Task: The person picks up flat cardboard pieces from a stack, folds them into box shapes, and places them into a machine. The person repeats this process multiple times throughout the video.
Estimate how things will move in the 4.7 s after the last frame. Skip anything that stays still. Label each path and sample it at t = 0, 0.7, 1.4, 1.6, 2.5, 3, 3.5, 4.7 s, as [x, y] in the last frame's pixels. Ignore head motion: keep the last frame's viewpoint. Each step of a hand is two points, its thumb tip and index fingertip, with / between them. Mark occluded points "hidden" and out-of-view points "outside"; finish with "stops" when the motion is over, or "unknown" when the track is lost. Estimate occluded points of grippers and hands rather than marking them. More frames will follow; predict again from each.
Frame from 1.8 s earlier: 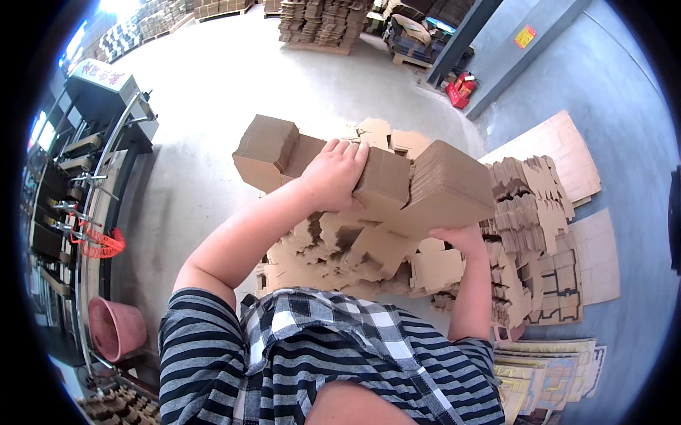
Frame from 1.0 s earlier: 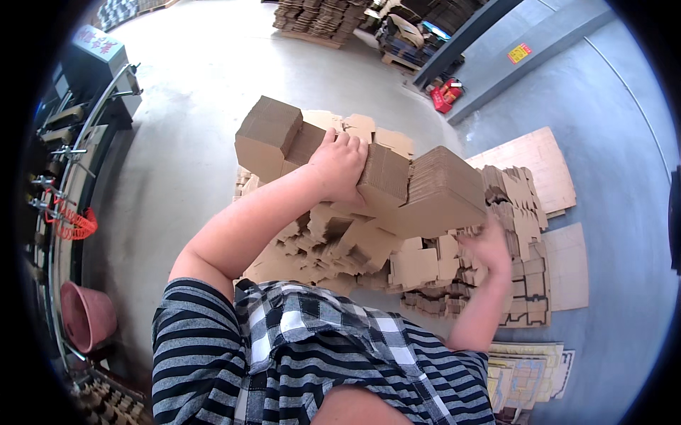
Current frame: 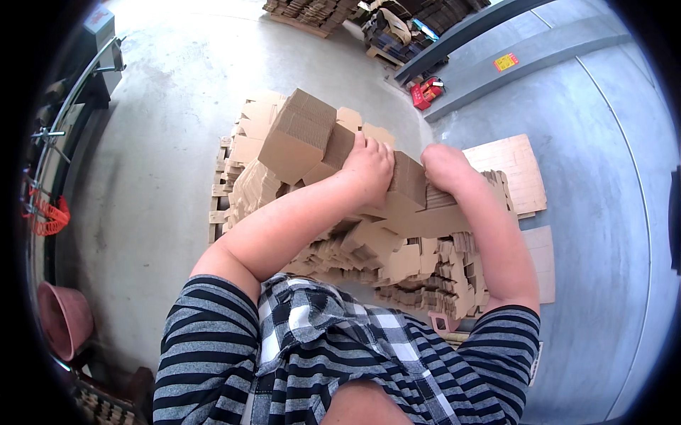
right hand: [434, 168]/[430, 168] [431, 173]/[429, 169] [433, 177]/[434, 172] [432, 171]/[432, 167] [426, 171]/[419, 165] [433, 156]/[427, 150] [396, 246]/[396, 245] [431, 174]/[429, 171]

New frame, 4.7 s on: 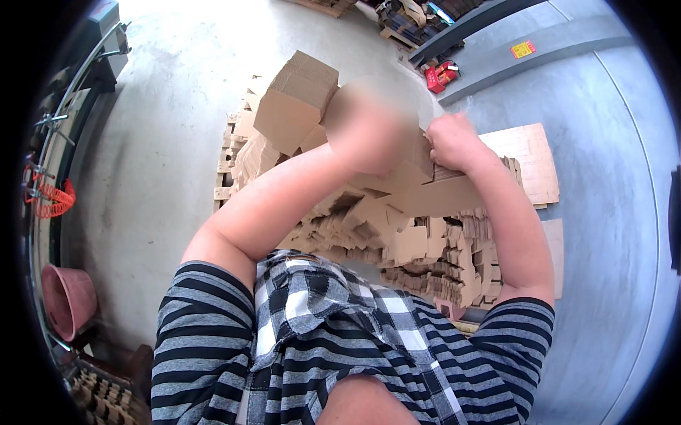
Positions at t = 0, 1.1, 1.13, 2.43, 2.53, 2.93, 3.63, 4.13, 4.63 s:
right hand: [440, 150]/[439, 147] [448, 149]/[447, 144] [447, 147]/[446, 143] [441, 155]/[442, 145] [445, 144]/[443, 132] [439, 148]/[433, 136] [439, 138]/[438, 136] [434, 137]/[436, 135] [436, 143]/[438, 139]

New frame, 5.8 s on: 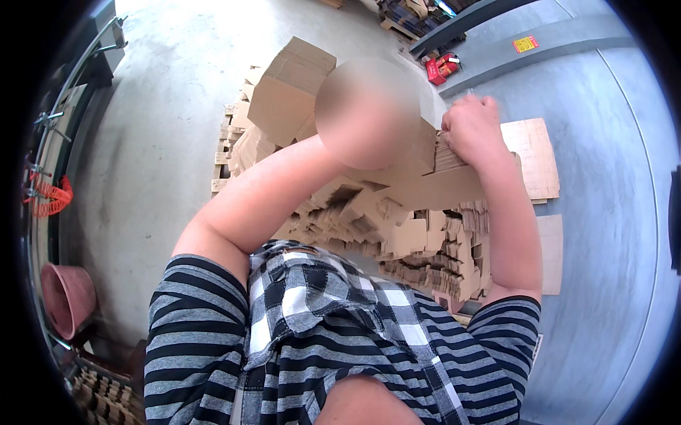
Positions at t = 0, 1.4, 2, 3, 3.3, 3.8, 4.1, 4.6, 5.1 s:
left hand: [381, 163]/[394, 102] [393, 169]/[395, 116] [380, 163]/[390, 107] [381, 160]/[394, 101] [385, 161]/[397, 104] [384, 164]/[396, 106] [383, 160]/[394, 107] stops
right hand: [454, 125]/[449, 127] [459, 138]/[460, 132] [397, 217]/[402, 216] [444, 145]/[441, 139] [442, 145]/[442, 135] [443, 145]/[443, 134] [446, 151]/[448, 143] [435, 190]/[439, 186] [414, 199]/[415, 198]

